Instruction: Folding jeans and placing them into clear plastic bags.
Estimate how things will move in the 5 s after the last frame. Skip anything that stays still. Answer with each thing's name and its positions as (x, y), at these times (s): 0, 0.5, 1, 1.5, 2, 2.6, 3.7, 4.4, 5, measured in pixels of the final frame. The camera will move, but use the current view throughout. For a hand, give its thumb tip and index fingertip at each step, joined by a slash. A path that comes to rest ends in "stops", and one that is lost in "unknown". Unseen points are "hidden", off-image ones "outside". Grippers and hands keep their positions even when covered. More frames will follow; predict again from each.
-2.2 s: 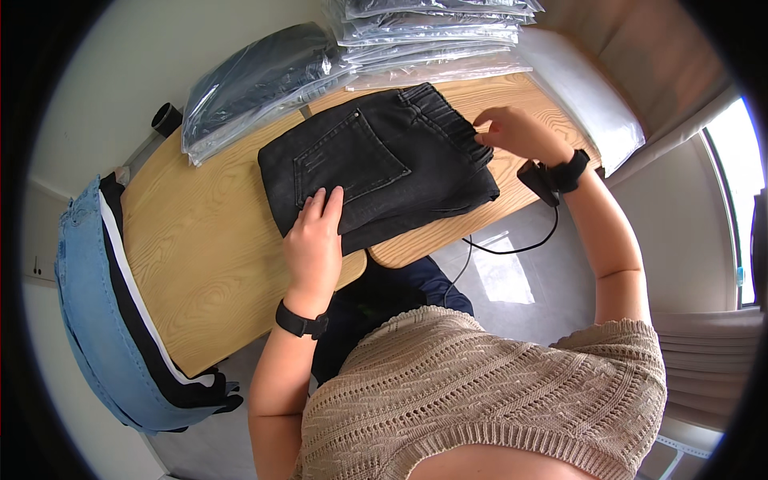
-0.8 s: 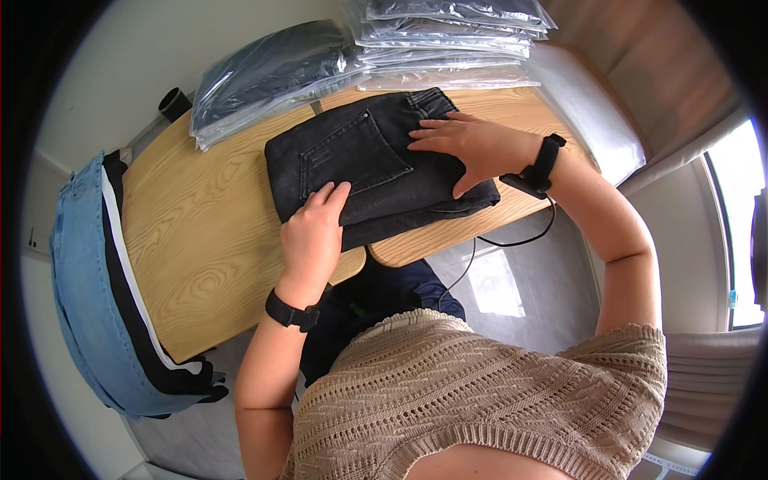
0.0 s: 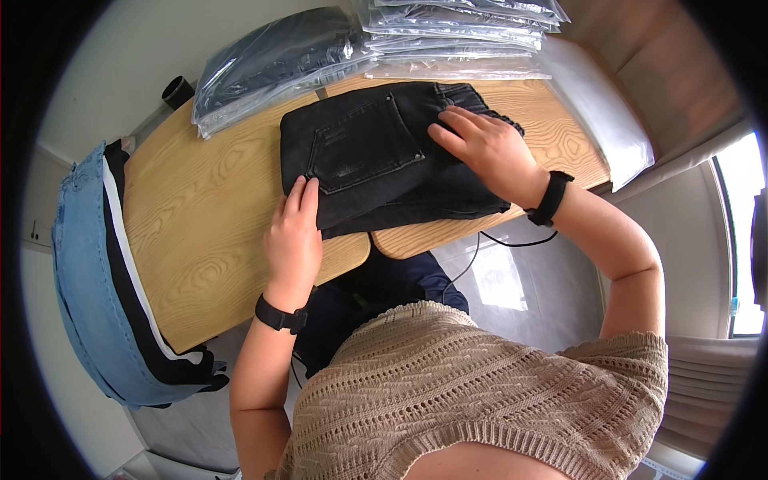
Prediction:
clear plastic bag: hidden hidden hidden (600, 99) (591, 86) (504, 154) (355, 195) (225, 230) (205, 247)
left hand: (306, 222)/(312, 183) (348, 263)/(347, 195) (345, 246)/(365, 196) (348, 253)/(354, 195) (352, 255)/(357, 193) (303, 239)/(287, 173) (285, 257)/(285, 232) (124, 284)/(124, 275) (141, 320)/(133, 306)
right hand: (464, 148)/(440, 130) (495, 177)/(482, 144) (480, 140)/(480, 125) (589, 120)/(586, 113) (618, 115)/(613, 117) (492, 98)/(475, 124) (491, 115)/(506, 100) (483, 115)/(479, 121) (483, 122)/(486, 138)

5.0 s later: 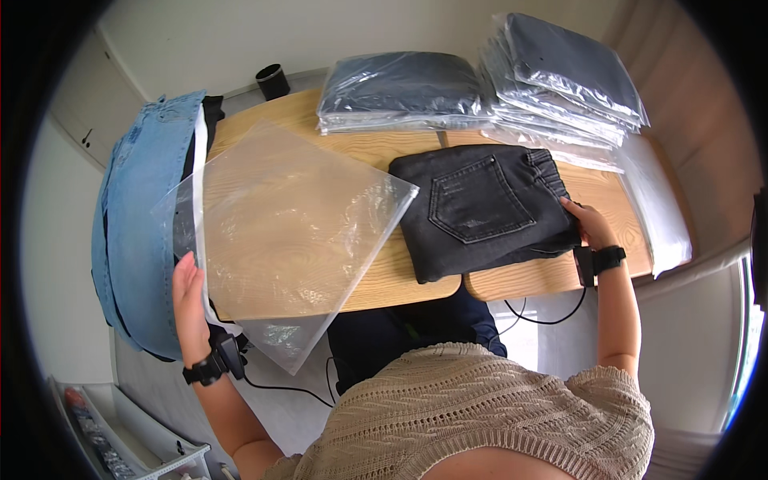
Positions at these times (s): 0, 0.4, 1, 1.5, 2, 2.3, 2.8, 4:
black jeans: (482, 209) (505, 219) (473, 213) (311, 264) (311, 265) (309, 264) (317, 228) (321, 214)
left hand: (197, 272)/(190, 255) (380, 293)/(375, 267) (407, 266)/(381, 238) (278, 338)/(265, 328) (275, 342)/(263, 324) (290, 326)/(255, 287) (351, 300)/(301, 235) (386, 256)/(344, 208)
right hand: (565, 201)/(561, 215) (585, 236)/(571, 238) (588, 224)/(575, 210) (370, 194)/(366, 187) (316, 289)/(300, 266) (324, 295)/(303, 270) (342, 291)/(316, 266) (354, 226)/(364, 214)

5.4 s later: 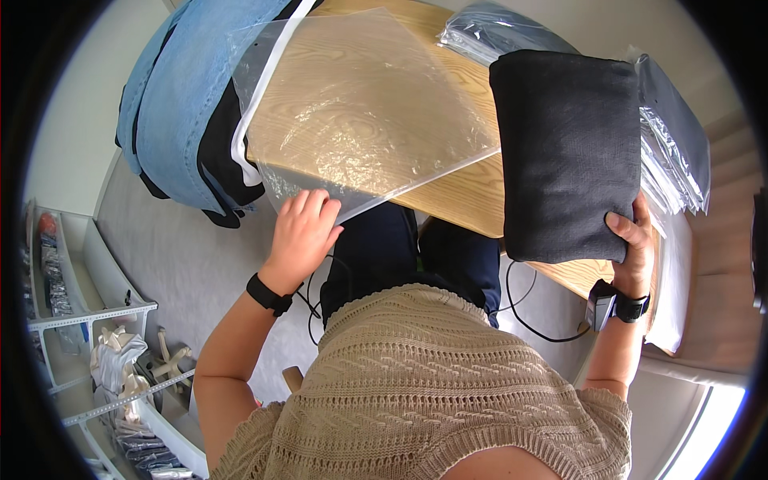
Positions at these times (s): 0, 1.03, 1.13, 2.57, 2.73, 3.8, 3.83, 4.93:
black jeans: (566, 156) (582, 192) (588, 197) (475, 198) (477, 184) (354, 121) (356, 121) (319, 102)
clear plastic bag: (354, 114) (362, 104) (364, 102) (373, 76) (377, 69) (347, 100) (350, 100) (332, 122)
left hand: (336, 227)/(335, 211) (359, 191)/(388, 175) (366, 190)/(399, 173) (330, 152)/(377, 73) (340, 156)/(400, 82) (361, 221)/(409, 176) (361, 226)/(411, 185) (337, 272)/(328, 292)
right hand: (611, 220)/(613, 176) (617, 260)/(627, 208) (621, 267)/(631, 215) (505, 255)/(521, 212) (501, 234)/(512, 191) (419, 99)/(422, 73) (424, 105)/(426, 77) (353, 113)/(353, 126)

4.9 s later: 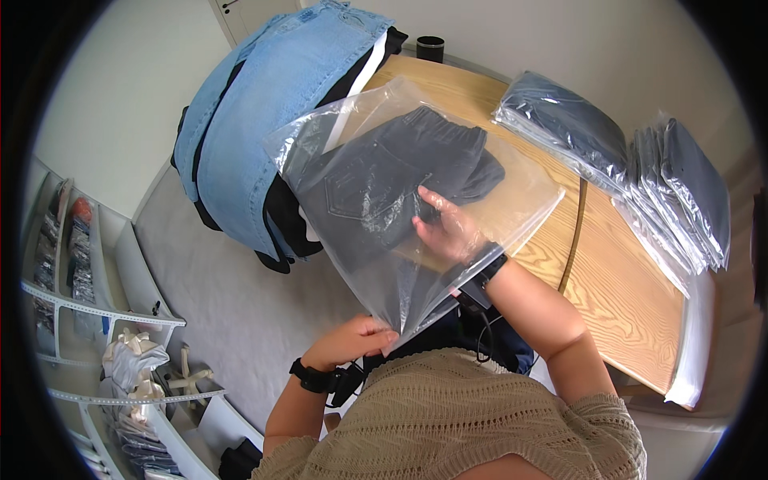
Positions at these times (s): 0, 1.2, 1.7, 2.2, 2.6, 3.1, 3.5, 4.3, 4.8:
black jeans: (396, 180) (420, 139) (420, 141) (426, 142) (463, 142) (516, 271) (529, 257) (554, 227) (554, 227)
clear plastic bag: (408, 202) (431, 206) (439, 220) (444, 220) (495, 120) (560, 181) (581, 202) (509, 257) (512, 254)
left hand: (395, 334)/(384, 350) (371, 356)/(355, 365) (353, 346)/(349, 361) (343, 277)/(347, 303) (240, 48)/(238, 71) outside (388, 57)/(405, 87) (396, 262)/(418, 248) (418, 269)/(433, 259)
right hand: (421, 190)/(417, 199) (444, 162)/(439, 168) (548, 345)/(522, 334) (565, 260)/(561, 274) (705, 124)/(697, 138) unknown

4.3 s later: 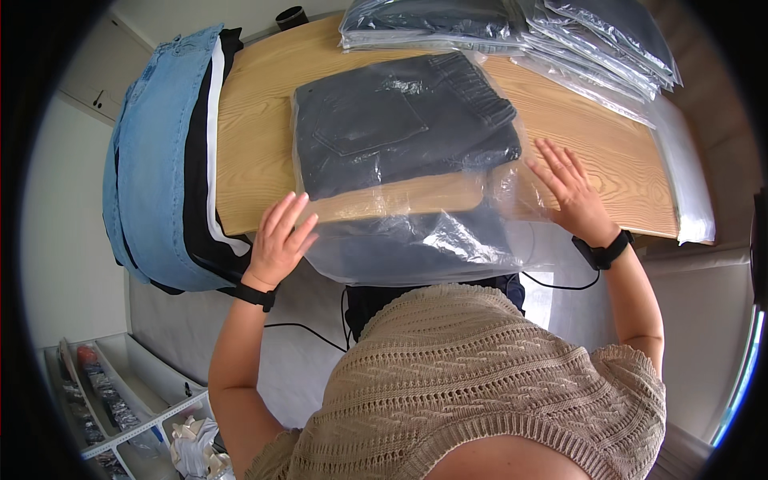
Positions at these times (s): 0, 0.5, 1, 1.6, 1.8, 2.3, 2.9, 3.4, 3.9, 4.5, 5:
black jeans: (406, 124) (406, 124) (406, 124) (406, 124) (406, 124) (412, 135) (415, 155) stops
clear plastic bag: (414, 168) (414, 164) (420, 157) (416, 159) (399, 132) (411, 136) (415, 146) (412, 140) (409, 124) stops
left hand: (309, 233)/(312, 211) (328, 230)/(338, 211) (284, 177)/(318, 209) (272, 207)/(305, 199) (272, 139)/(302, 172) (274, 216)/(285, 216) (279, 220)/(291, 231) (384, 199)/(397, 146) (390, 211)/(395, 159) (383, 202)/(386, 146) (382, 211)/(383, 157)
right hand: (547, 201)/(535, 152) (525, 197)/(502, 179) (535, 152)/(518, 151) (572, 141)/(548, 130) (528, 93)/(514, 107) (543, 165)/(531, 170) (552, 160)/(546, 164) (443, 154)/(439, 124) (443, 160)/(439, 128) (396, 179)/(395, 152) (385, 183)/(386, 147)

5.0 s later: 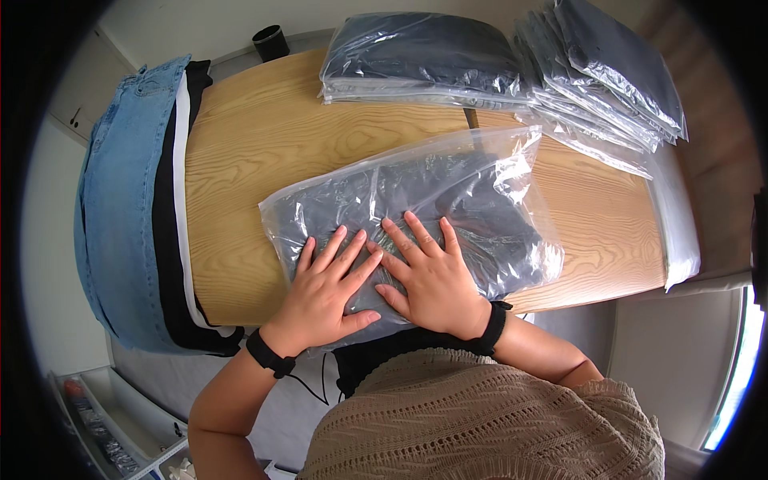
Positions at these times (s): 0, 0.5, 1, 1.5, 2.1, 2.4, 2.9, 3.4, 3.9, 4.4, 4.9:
black jeans: (408, 234) (413, 243) (408, 244) (417, 257) (363, 184) (363, 186) (375, 236) stops
clear plastic bag: (410, 228) (423, 247) (417, 246) (422, 264) (364, 187) (363, 189) (377, 241) stops
left hand: (378, 316)/(377, 255) (370, 314)/(372, 259) (347, 347)/(339, 311) (284, 319)/(271, 272) (282, 252)/(262, 215) (266, 243)/(246, 216) (272, 275)/(266, 258) (322, 298)/(310, 234) unknown
right hand: (381, 287)/(379, 243) (520, 223)/(533, 190) (516, 270)/(520, 242) (584, 247)/(558, 199) (492, 202)/(496, 142) (487, 202)/(485, 173) (484, 203)/(478, 196) (434, 255)/(425, 208) (391, 267)/(381, 226) (404, 260)/(397, 218) (486, 234)/(496, 232)

